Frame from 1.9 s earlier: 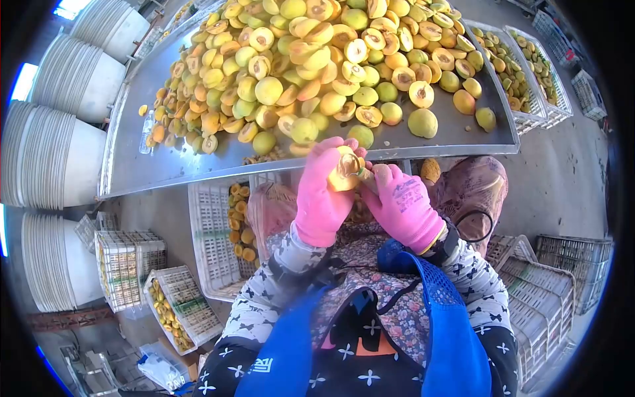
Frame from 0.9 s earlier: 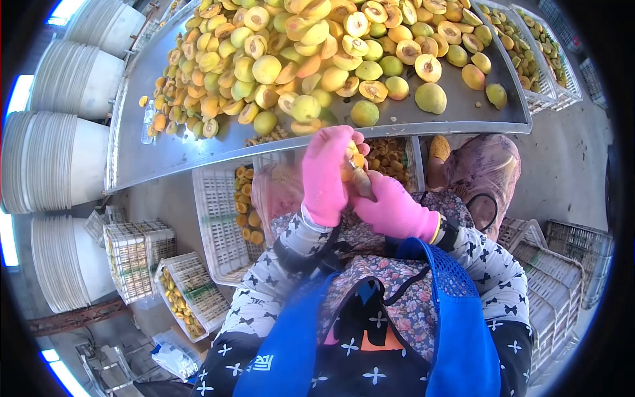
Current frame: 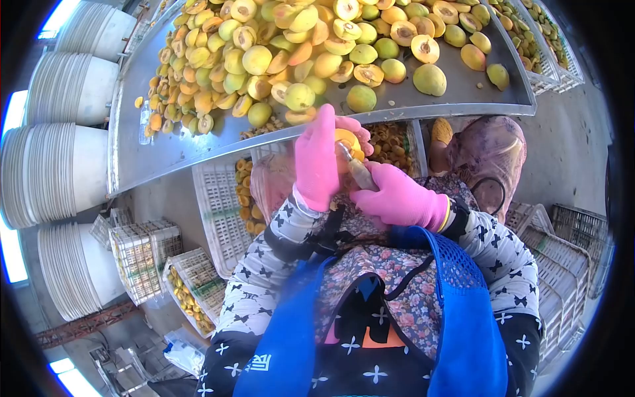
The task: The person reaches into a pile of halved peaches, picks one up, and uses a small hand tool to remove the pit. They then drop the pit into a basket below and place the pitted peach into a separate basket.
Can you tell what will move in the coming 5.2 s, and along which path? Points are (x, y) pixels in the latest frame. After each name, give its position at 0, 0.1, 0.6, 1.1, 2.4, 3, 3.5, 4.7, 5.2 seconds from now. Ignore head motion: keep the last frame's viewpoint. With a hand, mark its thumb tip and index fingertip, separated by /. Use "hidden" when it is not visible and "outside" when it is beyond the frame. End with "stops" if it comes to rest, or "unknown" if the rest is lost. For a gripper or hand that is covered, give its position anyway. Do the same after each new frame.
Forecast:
metal pitting tool: (359, 172) (359, 171) (367, 188) (375, 180) (362, 144) (362, 164) (359, 169) (378, 185) (368, 185)
yellow-orange peach half: (347, 145) (347, 144) (352, 157) (227, 207) hidden hidden hidden hidden hidden
yellow-green peach half: (259, 114) (259, 114) (259, 114) (259, 114) (335, 140) (343, 142) (344, 137) (353, 143) (346, 144)
left hand: (324, 108)/(356, 128) (322, 110)/(353, 126) (338, 111)/(369, 139) (225, 151)/(220, 143) (330, 127)/(333, 100) (318, 105)/(352, 113) (316, 109)/(347, 110) (338, 108)/(361, 116) (314, 113)/(349, 115)
right hand: (354, 196)/(355, 191) (351, 201)/(353, 199) (364, 220)/(367, 223) (377, 202)/(390, 192) (362, 166)/(374, 150) (358, 187)/(365, 173) (347, 196)/(353, 189) (372, 210)/(377, 196) (365, 218)/(362, 212)

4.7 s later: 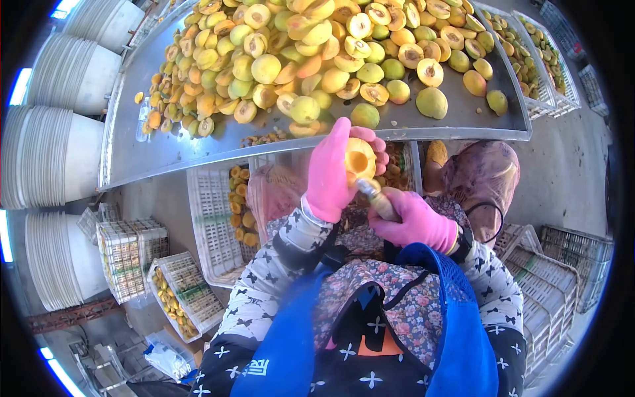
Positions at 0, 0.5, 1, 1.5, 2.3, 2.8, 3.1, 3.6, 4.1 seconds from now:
metal pitting tool: (379, 201) (372, 201) (376, 192) (378, 186) (364, 173) (364, 195) (393, 208) (377, 199) (352, 156)
yellow-green peach half: (359, 160) (355, 160) (214, 221) hidden hidden hidden hidden hidden hidden
yellow peach half: (245, 111) (245, 111) (245, 111) (252, 112) (343, 160) (348, 158) (235, 206) hidden hidden
yellow peach half: hidden hidden hidden hidden (253, 107) (253, 107) (253, 107) (267, 99) (327, 143)
left hand: (348, 124)/(368, 134) (326, 128)/(358, 133) (222, 175)/(214, 168) (254, 105)/(245, 104) (338, 142)/(344, 124) (329, 116)/(364, 132) (234, 183)/(241, 176) (278, 102)/(259, 99) (324, 132)/(330, 109)
right hand: (373, 225)/(377, 212) (368, 232)/(364, 227) (379, 209)/(390, 199) (377, 205)/(381, 184) (362, 191)/(369, 177) (356, 227)/(355, 222) (389, 222)/(397, 211) (377, 216)/(385, 205) (350, 173)/(355, 152)

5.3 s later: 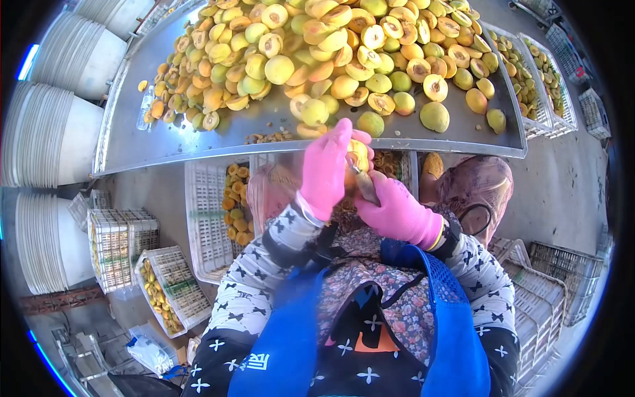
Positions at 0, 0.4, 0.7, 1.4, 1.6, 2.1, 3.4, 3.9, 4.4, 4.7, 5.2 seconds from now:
metal pitting tool: (363, 183) (371, 209) (396, 203) (364, 156) (367, 156) (357, 191) (371, 177) (366, 194) (354, 219) (391, 187) (382, 164)
yellow peach half: (356, 158) (358, 175) hidden hidden hidden hidden hidden hidden hidden hidden hidden
yellow-green peach half: (314, 112) (314, 112) (314, 112) (329, 143) (334, 147) (338, 150) (356, 175) (361, 168) (353, 165) (225, 200) hidden
pale yellow peach half: (300, 106) (300, 106) (300, 106) (300, 106) (300, 106) (300, 106) (300, 106) (300, 106) (300, 106) (300, 106) (302, 121)
left hand: (337, 123)/(360, 136) (358, 129)/(379, 155) (252, 133)/(242, 118) (314, 120)/(337, 108) (352, 144)/(343, 113) (338, 136)/(338, 118) (363, 177)/(365, 155) (351, 132)/(368, 151) (343, 130)/(370, 158) (249, 151)/(238, 127) (299, 117)/(298, 103)
right hand: (356, 204)/(361, 193) (371, 236)/(371, 241) (395, 214)/(402, 201) (362, 174)/(366, 151) (364, 172)/(369, 148) (360, 197)/(362, 181) (379, 195)/(382, 179) (362, 204)/(368, 199) (358, 246)/(357, 247) (389, 199)/(398, 190) (376, 189)/(381, 163)

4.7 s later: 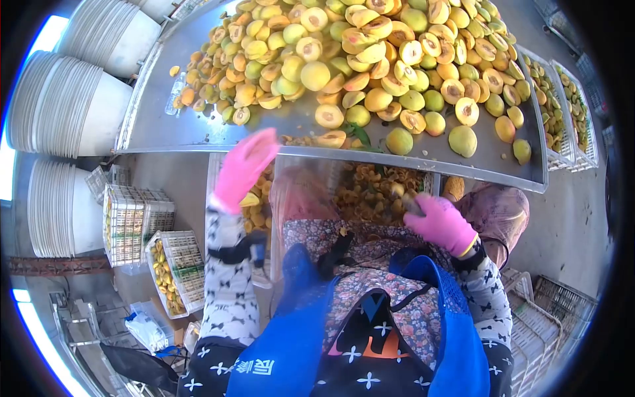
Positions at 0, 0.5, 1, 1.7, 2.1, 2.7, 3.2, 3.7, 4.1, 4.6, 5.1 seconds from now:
metal pitting tool: (412, 206) (407, 186) (394, 187) (379, 198) (378, 197) (388, 193) (388, 193) (377, 204) (387, 211) (371, 220) (392, 218)
pale yellow peach half: (329, 116) (333, 131) (366, 170) (369, 171) (377, 172) (375, 173) (371, 181) (377, 176) (381, 181) (365, 184) hidden
left hand: (278, 154)/(269, 128) (332, 128)/(332, 112) (358, 158)/(373, 140) (366, 155)/(368, 146) (368, 144)/(380, 151) (358, 155)/(375, 132) (373, 166)/(377, 150) (358, 144)/(382, 149) (367, 143)/(392, 156) (360, 152)/(377, 162) (313, 132)/(301, 122)
right hand: (408, 218)/(418, 210) (398, 210)/(406, 184) (389, 203)/(401, 186) (371, 214)/(383, 204) (368, 217)/(377, 204) (384, 205)/(393, 191) (387, 212)/(397, 198) (365, 227)/(371, 207) (377, 242)/(375, 240) (365, 244)/(366, 235) (390, 237)/(402, 228)

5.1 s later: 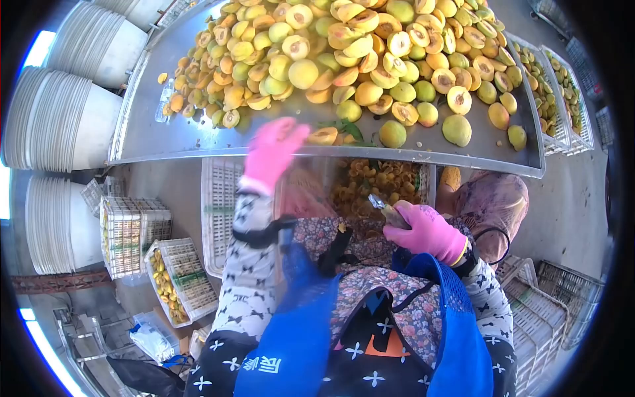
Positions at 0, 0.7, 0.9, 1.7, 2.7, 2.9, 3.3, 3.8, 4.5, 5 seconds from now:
metal pitting tool: (390, 212) (404, 156) (410, 146) (385, 186) (377, 196) (378, 197) (383, 203) (386, 212) (400, 204) (424, 187)
yellow-orange peach half: (322, 136) (373, 151) (381, 160) (369, 168) (370, 168) (373, 175) (376, 174) (384, 182) hidden hidden
left hand: (304, 130)/(291, 121) (380, 143)/(380, 117) (390, 158)/(395, 138) (373, 151)/(376, 137) (348, 140)/(375, 151) (356, 143)/(382, 157) (357, 141)/(384, 158) (374, 140)/(396, 167) (348, 136)/(335, 126) (361, 118)/(372, 107)
right hand: (389, 232)/(400, 222) (388, 177)/(388, 163) (389, 172)/(398, 155) (383, 208)/(391, 193) (367, 217)/(379, 203) (373, 218)/(383, 204) (372, 227)/(373, 219) (378, 238)/(375, 236) (400, 221)/(411, 211) (414, 205)/(423, 187)

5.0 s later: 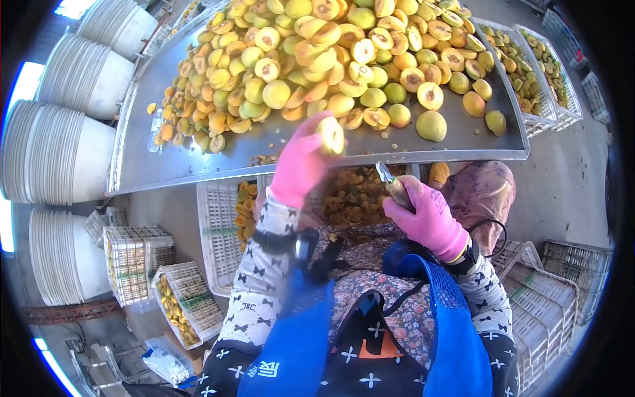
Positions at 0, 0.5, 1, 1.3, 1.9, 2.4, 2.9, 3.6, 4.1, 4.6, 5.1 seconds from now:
metal pitting tool: (395, 188) (363, 184) (364, 183) (359, 194) (359, 216) (387, 204) (384, 203) (368, 184) (352, 195) (355, 196) (352, 208)
yellow-green peach half: (330, 136) (341, 174) (343, 174) (344, 173) (349, 193) (234, 213) hidden hidden hidden hidden hidden
small yellow-green peach half: (320, 126) (320, 126) (320, 126) (320, 126) (320, 126) (320, 126) (315, 123) (315, 181) (317, 187) (328, 203) (331, 186)
left hand: (325, 131)/(338, 118) (344, 175)/(343, 145) (346, 171)/(346, 153) (341, 164)/(350, 156) (341, 154)/(367, 177) (240, 188)/(241, 179) (331, 131)/(313, 130) (294, 161)/(331, 144) (301, 159)/(325, 147) (331, 175)/(344, 160) (320, 157)/(341, 157)
right hand: (387, 206)/(394, 188) (366, 202)/(369, 177) (368, 202)/(373, 182) (358, 213)/(367, 200) (355, 243)/(355, 244) (388, 224)/(394, 209) (385, 220)/(393, 209) (361, 206)/(369, 181) (349, 214)/(359, 199) (357, 212)/(364, 196) (343, 230)/(349, 222)

